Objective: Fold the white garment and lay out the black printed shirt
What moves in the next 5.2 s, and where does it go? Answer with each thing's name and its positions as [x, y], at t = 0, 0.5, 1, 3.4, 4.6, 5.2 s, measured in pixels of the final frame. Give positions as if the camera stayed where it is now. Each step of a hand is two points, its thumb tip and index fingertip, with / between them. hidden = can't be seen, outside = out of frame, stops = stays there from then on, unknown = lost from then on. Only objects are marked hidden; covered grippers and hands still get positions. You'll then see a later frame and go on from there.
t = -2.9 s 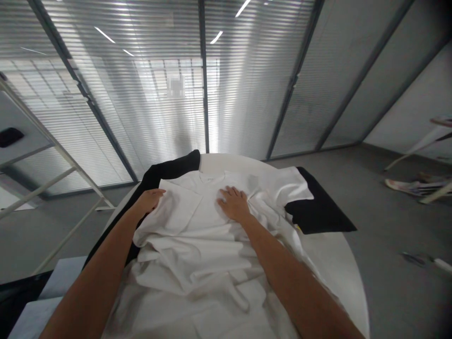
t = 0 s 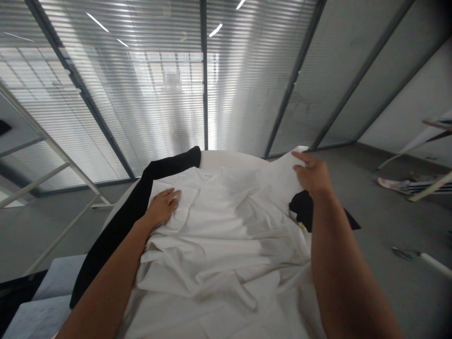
white T-shirt: [222, 247] [213, 245] [213, 245] [216, 246] [222, 242] [222, 240]
left hand: [175, 200]/[179, 192] [176, 200]/[179, 192] [176, 200]/[179, 192] [175, 200]/[179, 192] [224, 171]/[225, 169] [225, 182]/[219, 172]
right hand: [294, 166]/[292, 153] [236, 197]/[232, 187] [230, 198]/[230, 186] [258, 187]/[255, 182] [241, 189]/[228, 188] [236, 205]/[223, 196]

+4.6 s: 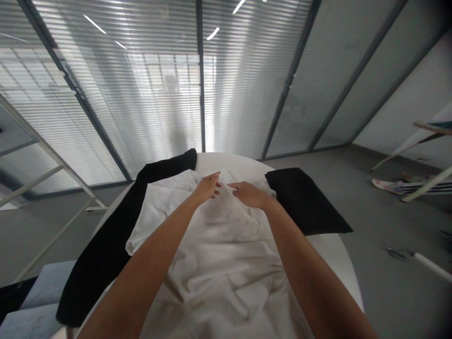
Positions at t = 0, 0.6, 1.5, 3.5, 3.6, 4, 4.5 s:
white T-shirt: [215, 247] [215, 245] [214, 248] [188, 255] [188, 255] [185, 254] [207, 248]
left hand: [218, 175]/[220, 172] [219, 186]/[213, 175] [212, 187]/[207, 177] [148, 211]/[143, 200] [148, 214]/[144, 200] [150, 212]/[156, 195] [182, 200]/[185, 187]
right hand: [234, 193]/[222, 191] [230, 209]/[216, 200] [228, 208]/[224, 209] unknown

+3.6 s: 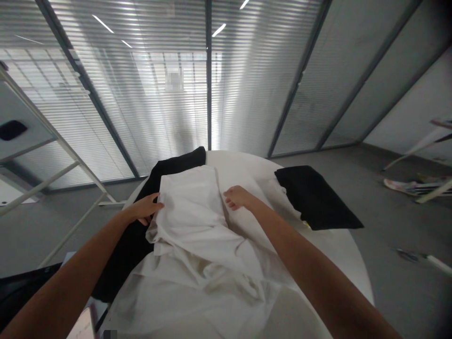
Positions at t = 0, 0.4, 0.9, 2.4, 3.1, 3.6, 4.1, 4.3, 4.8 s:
white T-shirt: [201, 247] [201, 245] [221, 240] [229, 221] [230, 213] [231, 204] [235, 196] [234, 198] [232, 205]
left hand: [165, 207]/[159, 195] [168, 206]/[171, 190] [197, 195]/[198, 183] [212, 188]/[212, 180] [217, 188]/[218, 184] [214, 181]/[213, 179] [221, 205]/[219, 201] [219, 210]/[218, 215] [214, 207]/[207, 215]
right hand: [220, 195]/[221, 200] [218, 198]/[219, 199] [248, 190]/[243, 186] [251, 189]/[250, 180] unknown

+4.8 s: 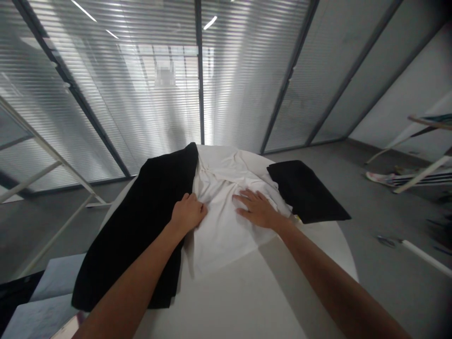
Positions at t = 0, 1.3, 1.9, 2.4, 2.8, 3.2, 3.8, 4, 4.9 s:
left hand: [206, 205]/[200, 212] [210, 212]/[214, 207] [216, 209]/[220, 202] [224, 207]/[226, 201] [220, 204]/[221, 199] [201, 189]/[197, 188] [198, 193]/[199, 183] [203, 205]/[207, 196] [202, 207]/[212, 201]
right hand: [239, 210]/[234, 197] [262, 199]/[261, 195] [247, 204]/[245, 202] [230, 215]/[230, 218] [234, 220]/[223, 213] [240, 237]/[221, 212] [225, 226]/[223, 205] [227, 224]/[222, 214] [240, 222]/[224, 201]

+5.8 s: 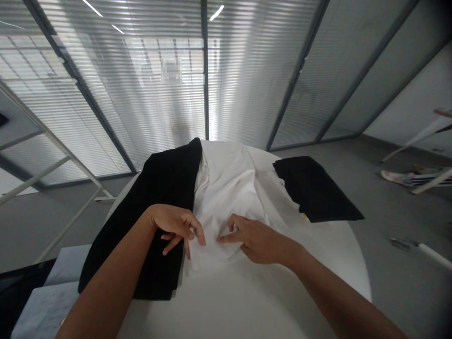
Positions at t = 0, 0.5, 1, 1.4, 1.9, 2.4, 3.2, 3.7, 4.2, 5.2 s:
white T-shirt: [226, 203] [229, 204] [229, 204] [230, 206] [230, 206] [230, 207] [231, 208] [231, 209] [232, 208] [234, 215]
left hand: [195, 242]/[204, 242] [202, 236]/[209, 242] [208, 200]/[204, 200] [203, 201]/[201, 203] [205, 203]/[210, 196] [200, 205]/[206, 198] [196, 204]/[204, 190] [193, 205]/[204, 198] [196, 204]/[204, 198] [195, 208]/[203, 202]
right hand: [247, 242]/[218, 242] [249, 254]/[221, 256] [243, 258]/[224, 266] [248, 215]/[255, 222] [265, 217]/[264, 212] [268, 229]/[272, 230] [270, 225]/[264, 215] [276, 227]/[262, 217] [279, 237]/[268, 219] [273, 238]/[296, 244]

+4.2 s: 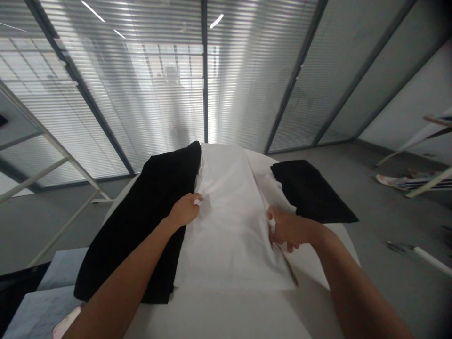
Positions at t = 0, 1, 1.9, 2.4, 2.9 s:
white T-shirt: [230, 211] [231, 218] [232, 230] [232, 236] [233, 243]
left hand: [194, 206]/[202, 201] [193, 210]/[201, 205] [197, 206]/[202, 204] [197, 207]/[202, 207] [203, 200]/[199, 206]
right hand: [277, 239]/[266, 222] [270, 240]/[293, 247] [263, 219]/[284, 237] [263, 219]/[280, 235] [260, 211]/[269, 222]

